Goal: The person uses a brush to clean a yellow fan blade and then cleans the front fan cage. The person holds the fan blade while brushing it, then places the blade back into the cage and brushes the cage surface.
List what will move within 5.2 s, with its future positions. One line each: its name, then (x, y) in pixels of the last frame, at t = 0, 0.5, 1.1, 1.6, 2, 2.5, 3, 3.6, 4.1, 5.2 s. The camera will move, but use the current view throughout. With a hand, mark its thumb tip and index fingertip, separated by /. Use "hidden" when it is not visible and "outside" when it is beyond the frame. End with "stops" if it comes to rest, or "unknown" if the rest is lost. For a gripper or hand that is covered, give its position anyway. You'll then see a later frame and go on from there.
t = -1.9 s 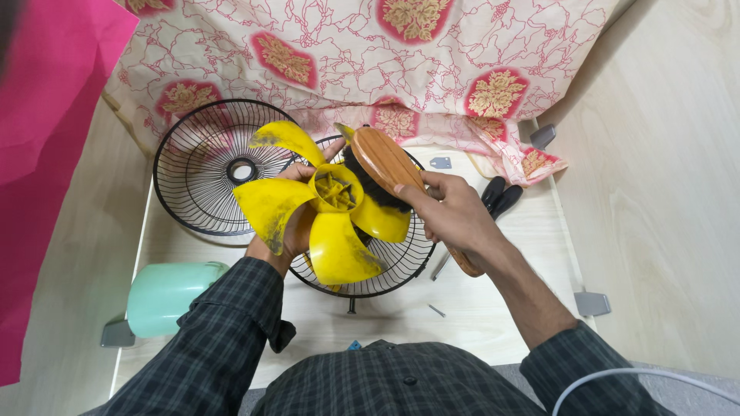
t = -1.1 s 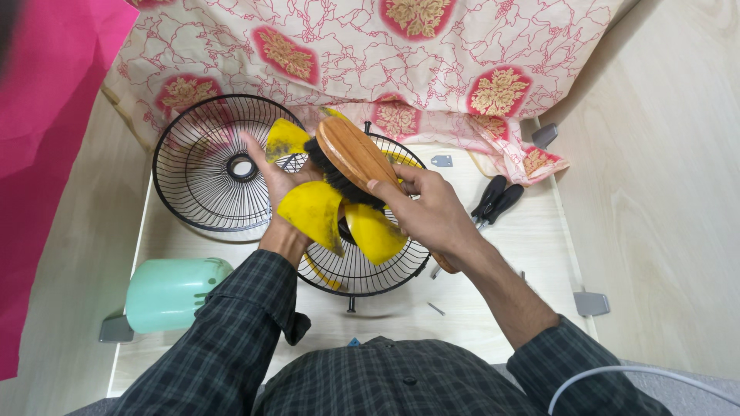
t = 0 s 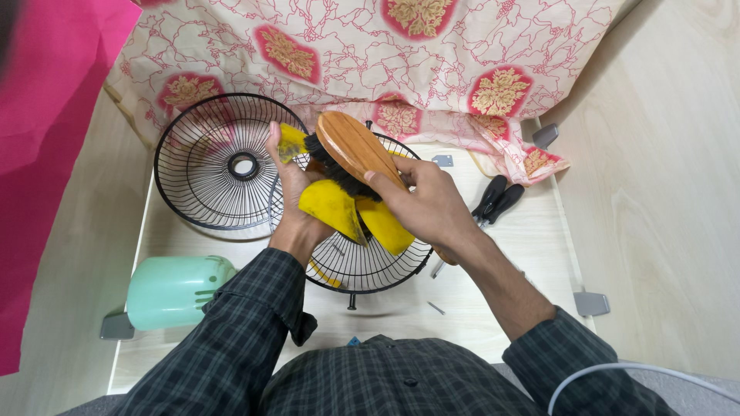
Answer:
yellow fan blade: (345, 186) (324, 181) (346, 154) (396, 141) (400, 138) (366, 175) (359, 198) (361, 206) (364, 200) (360, 194)
wooden brush with black bristles: (370, 170) (371, 181) (442, 169) (509, 136) (506, 159) (465, 193) (461, 207) (447, 214) (460, 204) (455, 197)
left hand: (271, 133)/(340, 140) (239, 148)/(314, 138) (311, 137)/(334, 140) (358, 142)/(349, 144) (360, 166)/(351, 169) (335, 183)/(360, 191) (344, 202)/(349, 207) (348, 216)/(342, 207) (349, 208)/(349, 207) (346, 204)/(340, 201)
right hand: (371, 178)/(370, 167) (376, 191)/(367, 191) (425, 214)/(426, 178) (479, 149)/(487, 143) (474, 170)/(481, 166) (434, 202)/(441, 200) (427, 227)/(438, 216) (419, 238)/(428, 220) (429, 231)/(440, 209) (425, 223)/(437, 200)

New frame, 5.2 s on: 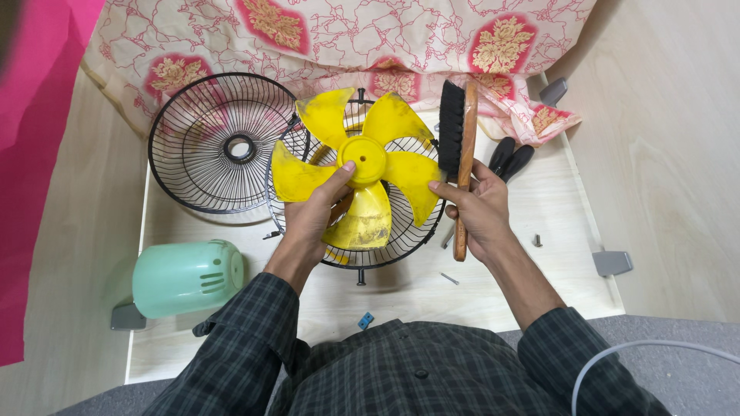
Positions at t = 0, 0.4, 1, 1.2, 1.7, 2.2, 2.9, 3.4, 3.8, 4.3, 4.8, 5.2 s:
wooden brush with black bristles: (464, 155) (459, 158) (461, 154) (464, 154) (464, 159) (463, 169) (470, 183) (463, 183) (460, 190) stops
left hand: (349, 170)/(342, 170) (346, 174)/(341, 172) (351, 172)/(345, 172) (349, 173)/(344, 174) (349, 179)/(345, 181) (349, 175)/(346, 174) (349, 175)/(345, 175) (349, 178)/(344, 175) (348, 178)/(342, 179) (316, 168)/(293, 148) (261, 164)/(275, 166) (269, 180)/(269, 176)
right hand: (433, 185)/(445, 161) (431, 187)/(443, 163) (436, 185)/(446, 163) (436, 185)/(448, 160) (439, 187)/(446, 162) (474, 158)/(457, 172) (460, 197)/(478, 181) (456, 202)/(478, 179) (455, 209)/(474, 181) (460, 195)/(484, 165) (409, 185)/(407, 173) (407, 190)/(407, 171)

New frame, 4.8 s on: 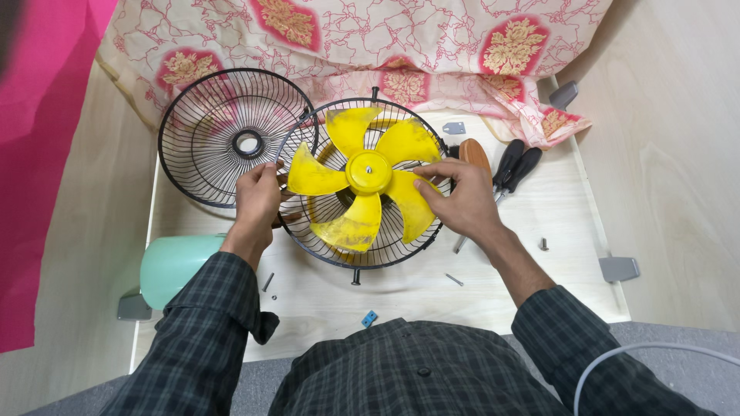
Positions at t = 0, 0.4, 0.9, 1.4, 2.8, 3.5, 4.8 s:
left hand: (270, 159)/(284, 162) (278, 176)/(278, 172) (331, 158)/(318, 141) (314, 155)/(300, 142) (280, 169)/(286, 173) (280, 173)/(288, 177) (277, 176)/(283, 179)
right hand: (418, 184)/(416, 172) (416, 189)/(416, 170) (363, 184)/(365, 160) (372, 183)/(367, 161) (449, 164)/(426, 137) (439, 172)/(419, 114) (416, 146)/(418, 105)

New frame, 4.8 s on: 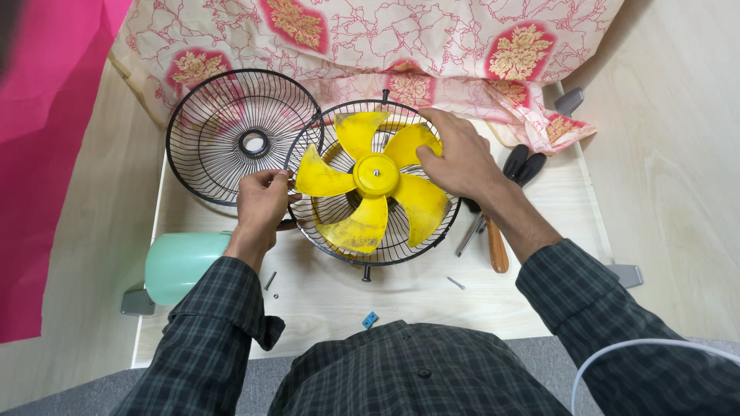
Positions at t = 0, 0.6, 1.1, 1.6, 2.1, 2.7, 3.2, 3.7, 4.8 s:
black wire front fan cage: (251, 142) (251, 142) (251, 142) (251, 142) (251, 142) (251, 142) (251, 142) (251, 139) (234, 122)
left hand: (283, 175)/(288, 178) (280, 175)/(288, 178) (280, 173)/(275, 172) (346, 170)/(334, 157) (366, 185)/(352, 165) (367, 183)/(351, 165) (364, 180)/(351, 164) (251, 183)/(222, 188) (249, 176)/(215, 197)
right hand: (421, 148)/(423, 108) (435, 148)/(445, 148) (469, 146)/(473, 144) (483, 185)/(498, 176) (496, 156)/(497, 153) (374, 198)/(375, 167) stops

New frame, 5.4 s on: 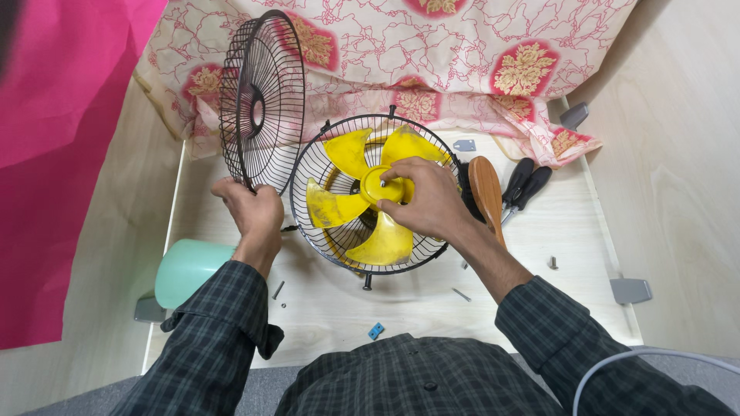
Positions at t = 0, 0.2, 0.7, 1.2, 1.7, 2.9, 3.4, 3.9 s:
wooden brush with black bristles: (489, 206) (489, 206) (489, 206) (489, 206) (489, 206) (491, 144) (452, 141) (448, 131)
black wire front fan cage: (260, 107) (264, 98) (312, 94) (380, 99) (377, 124) (375, 131) (378, 132) (382, 132)
left hand: (261, 191)/(235, 182) (261, 187)/(239, 175) (268, 172)/(244, 159) (275, 152)/(237, 123) (298, 131)/(316, 136) (332, 151)/(333, 147) (341, 153)/(338, 145) (344, 148)/(339, 141)
right hand: (381, 208)/(386, 184) (381, 209)/(387, 184) (447, 91)/(399, 106) (448, 157)/(435, 129) (472, 140)/(448, 137) (493, 145)/(508, 123) (424, 150)/(455, 102) (419, 141)/(453, 97)

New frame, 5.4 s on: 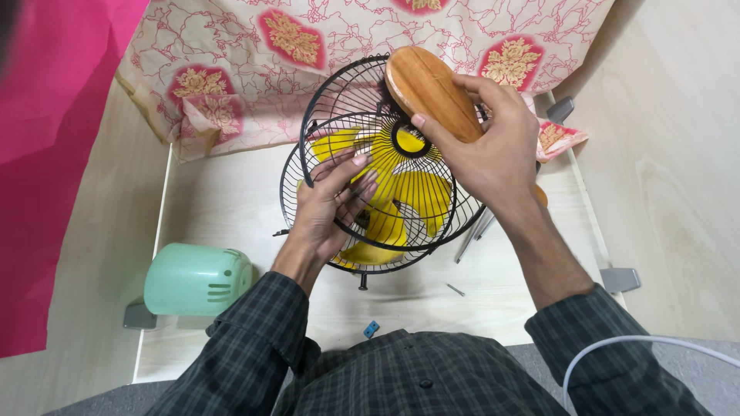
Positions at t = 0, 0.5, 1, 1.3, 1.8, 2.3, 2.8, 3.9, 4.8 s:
wooden brush with black bristles: (445, 112) (432, 154) (401, 155) (441, 129) (361, 188) (415, 118) (417, 178) (449, 148) (504, 143)
black wire front fan cage: (402, 146) (364, 133) (367, 134) (356, 122) (339, 102) (366, 122) (324, 105) (339, 112) (378, 145)
left hand: (359, 160)/(355, 154) (326, 148)/(322, 141) (320, 144)/(324, 146) (277, 131)/(315, 135) (247, 141)/(300, 126) (274, 151)/(327, 138) (234, 149)/(278, 131) (248, 150)/(298, 135) (248, 127)/(308, 122)
right hand: (416, 120)/(456, 78) (421, 167)/(440, 130) (387, 175)/(401, 130) (419, 142)/(446, 101) (343, 218)/(361, 159) (393, 128)/(424, 89) (399, 198)/(422, 148) (442, 153)/(463, 127) (474, 126)/(473, 139)

